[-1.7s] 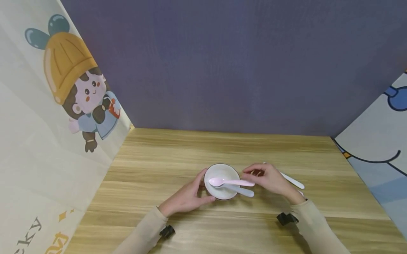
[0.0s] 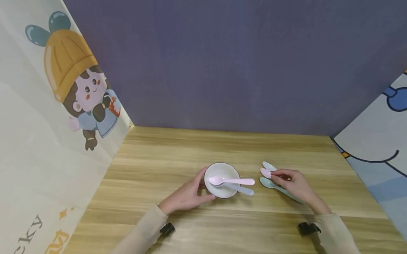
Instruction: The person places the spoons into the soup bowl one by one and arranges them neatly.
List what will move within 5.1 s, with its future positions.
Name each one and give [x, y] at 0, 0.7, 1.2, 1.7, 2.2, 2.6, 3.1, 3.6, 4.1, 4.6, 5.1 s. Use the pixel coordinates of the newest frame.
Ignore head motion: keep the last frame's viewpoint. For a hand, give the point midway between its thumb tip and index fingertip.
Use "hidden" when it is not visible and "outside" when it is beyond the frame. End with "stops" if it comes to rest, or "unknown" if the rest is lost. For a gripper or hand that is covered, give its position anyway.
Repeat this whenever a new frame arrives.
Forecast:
white plastic spoon: [275, 169] [275, 169] [275, 169] [275, 169] [275, 169] [282, 173] [283, 174] [284, 174] [283, 174] [282, 172] [279, 171]
right hand: [274, 177] [285, 176] [289, 176] [290, 177] [290, 177] [291, 179] [290, 180] [291, 181] [292, 180] [291, 178] [288, 178]

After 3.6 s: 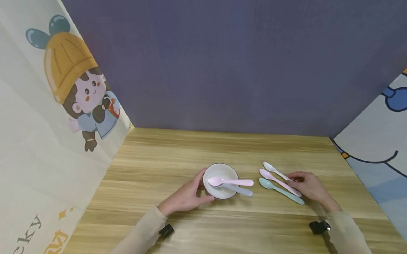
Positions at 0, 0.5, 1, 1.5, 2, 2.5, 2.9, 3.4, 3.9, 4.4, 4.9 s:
white plastic spoon: [282, 174] [281, 174] [280, 172] [277, 171] [271, 171] [267, 171] [264, 171] [259, 172] [255, 172] [250, 174] [245, 174]
right hand: [290, 181] [291, 180] [290, 179] [287, 179] [282, 177] [278, 177] [275, 177] [271, 178] [267, 178] [263, 180] [257, 181]

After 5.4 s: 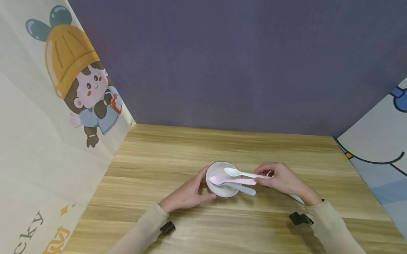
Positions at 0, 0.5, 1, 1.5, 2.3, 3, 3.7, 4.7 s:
white plastic spoon: [247, 174] [244, 174] [240, 175] [236, 174] [233, 175] [233, 176] stops
right hand: [257, 180] [253, 179] [249, 178] [245, 177] [241, 177] [239, 179] [246, 174] [266, 178]

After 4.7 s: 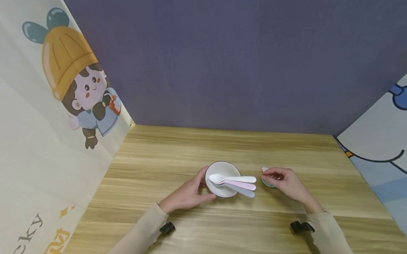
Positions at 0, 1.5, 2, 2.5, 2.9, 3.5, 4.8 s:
pink plastic spoon: [266, 170] [266, 170] [266, 170] [266, 170] [277, 176] stops
right hand: [265, 178] [282, 180] [287, 181] [291, 185] stops

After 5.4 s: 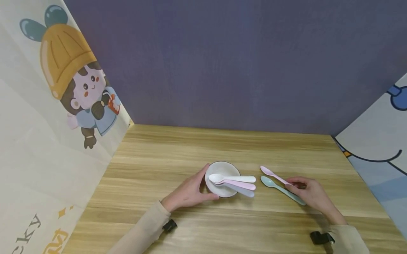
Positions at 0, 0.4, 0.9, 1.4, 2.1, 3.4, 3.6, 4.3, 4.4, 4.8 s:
pink plastic spoon: [280, 179] [278, 181] [277, 179] [276, 178] [274, 176] [266, 171] [264, 171] [261, 170] [259, 170] [256, 170]
right hand: [288, 185] [288, 186] [287, 184] [286, 184] [284, 182] [275, 175] [274, 174] [270, 174] [268, 174] [266, 173]

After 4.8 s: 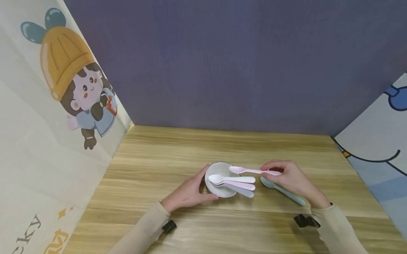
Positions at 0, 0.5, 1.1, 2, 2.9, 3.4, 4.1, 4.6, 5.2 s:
pink plastic spoon: [255, 171] [247, 172] [239, 174] [231, 176] stops
right hand: [264, 174] [256, 175] [247, 176] [240, 176] [244, 175] [252, 169] [265, 173] [272, 177] [277, 181]

